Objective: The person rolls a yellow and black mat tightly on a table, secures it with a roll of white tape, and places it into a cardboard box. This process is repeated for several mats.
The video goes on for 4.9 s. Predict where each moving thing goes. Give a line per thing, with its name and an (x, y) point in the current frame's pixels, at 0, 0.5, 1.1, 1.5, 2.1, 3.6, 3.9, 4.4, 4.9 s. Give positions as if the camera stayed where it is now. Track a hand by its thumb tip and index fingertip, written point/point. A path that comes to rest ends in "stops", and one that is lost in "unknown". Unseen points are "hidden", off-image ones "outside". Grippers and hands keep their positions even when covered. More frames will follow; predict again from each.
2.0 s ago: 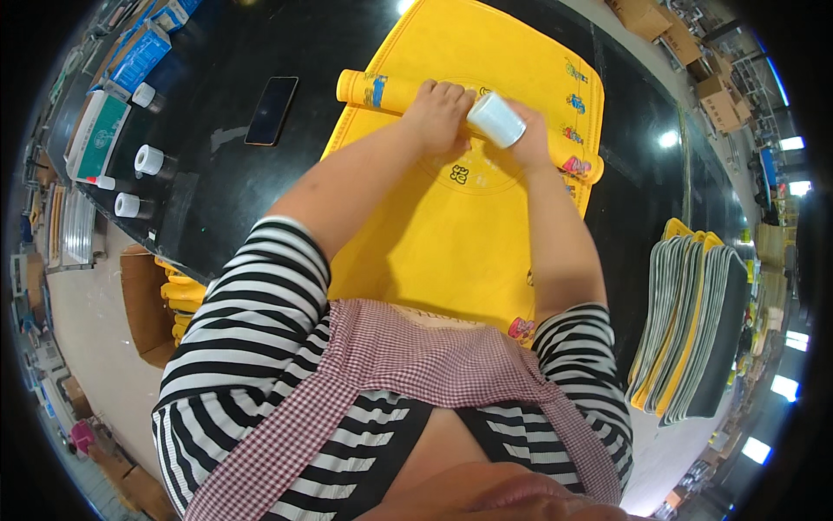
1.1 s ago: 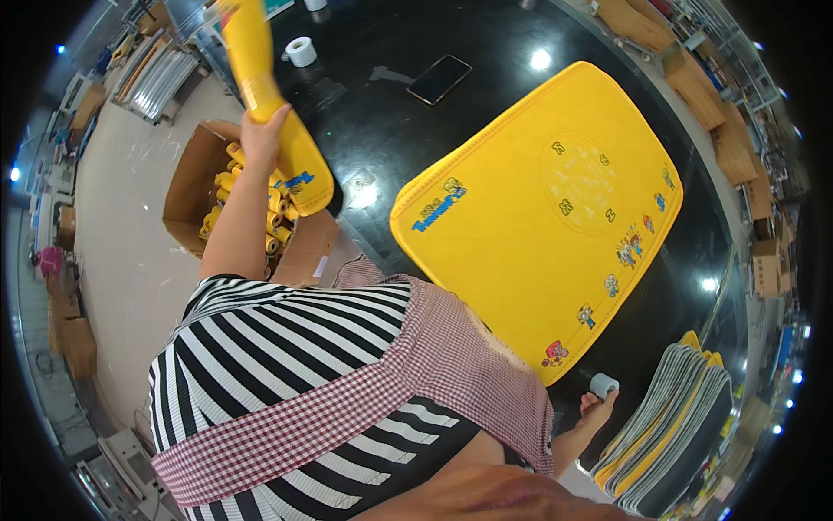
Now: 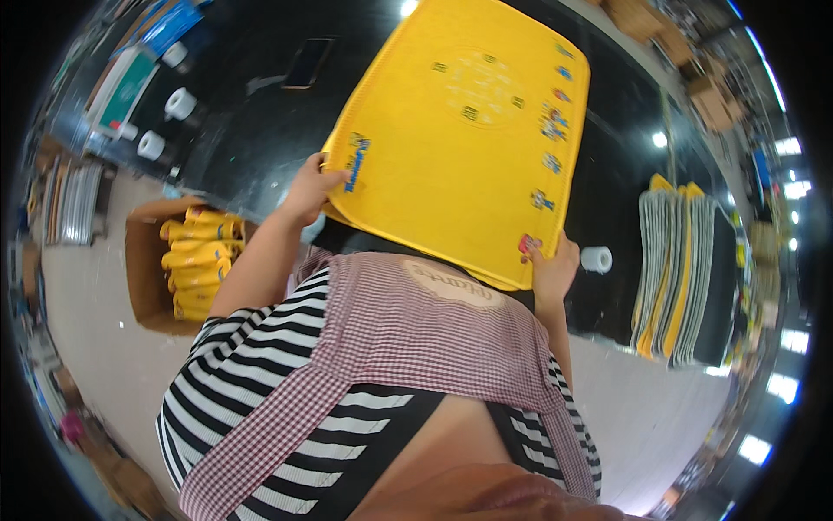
yellow and black printed mat: (462, 137) (468, 126) (552, 53) (481, 91) (476, 108) (462, 129) (454, 156) (451, 167) (452, 167)
left hand: (347, 173)/(341, 162) (336, 111)/(346, 101) unknown
right hand: (535, 249)/(556, 231) (574, 218)/(570, 204) unknown

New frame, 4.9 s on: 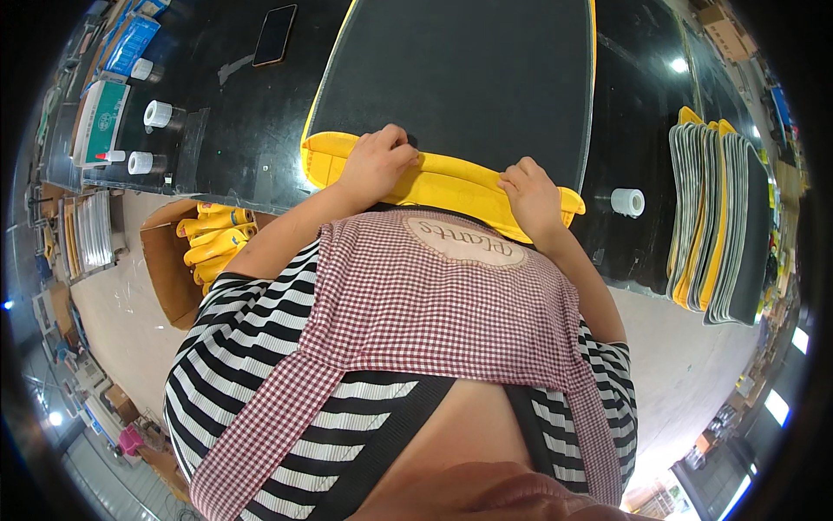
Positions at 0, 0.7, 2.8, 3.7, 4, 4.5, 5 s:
yellow and black printed mat: (456, 111) (455, 103) (466, 46) (476, 32) (453, 113) (454, 99) (472, 57)
left hand: (408, 160)/(415, 154) (389, 144)/(362, 139) (442, 60)/(420, 22) (437, 48)/(437, 23) (410, 156)/(410, 128) (440, 103)/(449, 82) (391, 48)/(379, 33)
right hand: (506, 183)/(503, 178) (531, 180)/(531, 171) (535, 90)/(546, 60) (521, 71)/(530, 49) (509, 178)/(516, 151) (508, 157)/(506, 130) (546, 91)/(558, 92)

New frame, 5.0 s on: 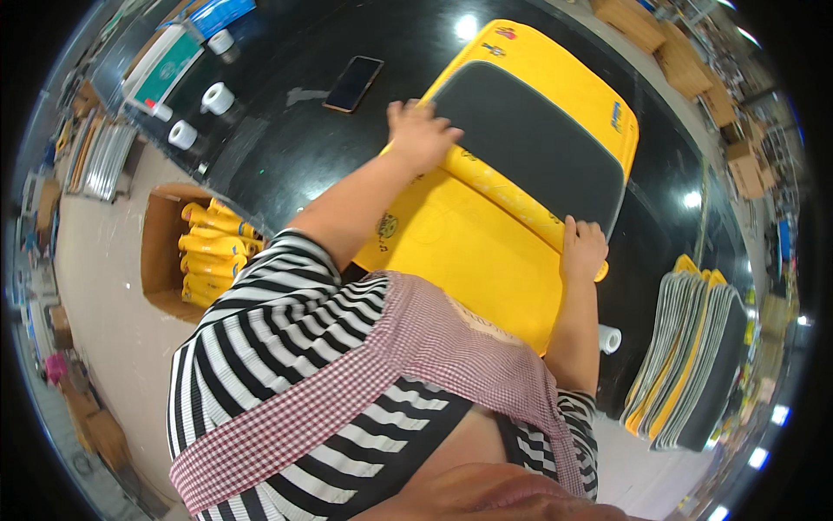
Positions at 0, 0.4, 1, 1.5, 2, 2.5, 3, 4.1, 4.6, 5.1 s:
yellow and black printed mat: (514, 176) (506, 194) (506, 184) (538, 159) (501, 208) (481, 250) (492, 235) (485, 236) (476, 252) (495, 218)
roll of white tape: (608, 339) (608, 339) (608, 339) (608, 339) (608, 339) (608, 339) (608, 339) (511, 250) (471, 302) (525, 208)
left hand: (449, 144)/(444, 124) (421, 136)/(406, 123) (476, 206)/(491, 176) (522, 170)/(530, 141) (478, 225)/(486, 193) (464, 282)/(499, 251) (485, 254)/(510, 225) (506, 255)/(524, 224) (498, 226)/(497, 209) (466, 238)/(489, 208)
right hand: (566, 224)/(576, 226) (578, 272)/(592, 265) (591, 251)/(597, 245) (550, 195)/(574, 172) (520, 247)/(543, 224) (500, 269)/(530, 241) (637, 317)/(641, 315) (505, 245)/(512, 240) (474, 278)/(518, 234) (517, 206)/(535, 170)

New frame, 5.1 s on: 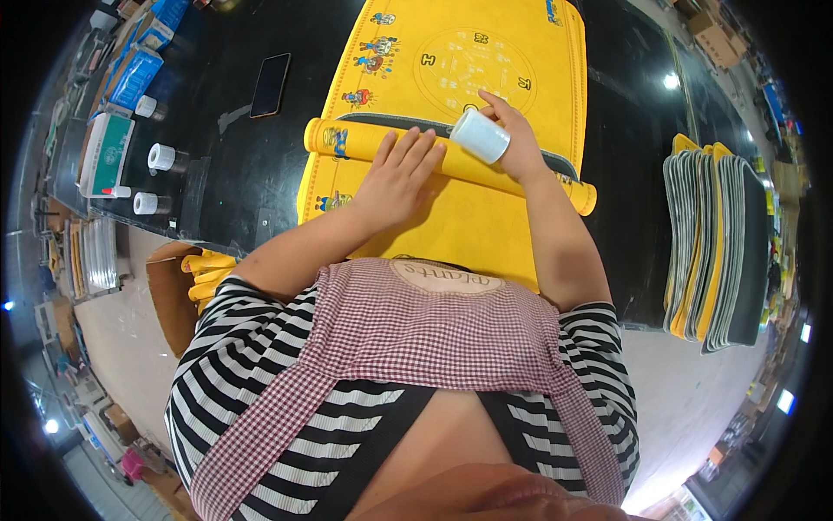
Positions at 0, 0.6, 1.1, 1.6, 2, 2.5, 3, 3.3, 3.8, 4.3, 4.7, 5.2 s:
yellow and black printed mat: (453, 158) (445, 184) (448, 187) (450, 164) (457, 140) (463, 95) (466, 91) (453, 183) (467, 106) (477, 75) (430, 73) (147, 282)
roll of white tape: (480, 135) (452, 213) (447, 223) (465, 158) (482, 109) (476, 91) (487, 91) (460, 245) (493, 56) (492, 139) (617, 260) (597, 260)
left hand: (429, 188)/(440, 149) (424, 175)/(428, 163) (460, 177)/(460, 173) (457, 127)/(454, 124) (441, 158)/(449, 117) (458, 105)/(458, 71) (458, 108)/(459, 77) (437, 199)/(441, 159) (456, 138)/(466, 96) (471, 91)/(462, 61) (427, 96)/(391, 73) (151, 263)/(131, 285)
right hand: (474, 137)/(479, 94) (455, 205)/(469, 150) (457, 205)/(478, 143) (471, 152)/(472, 109) (471, 113)/(465, 104) (465, 98)/(465, 77) (479, 100)/(477, 81) (463, 231)/(458, 200) (487, 61)/(487, 54) (483, 150)/(478, 126) (624, 255)/(621, 259) (617, 255)/(604, 256)

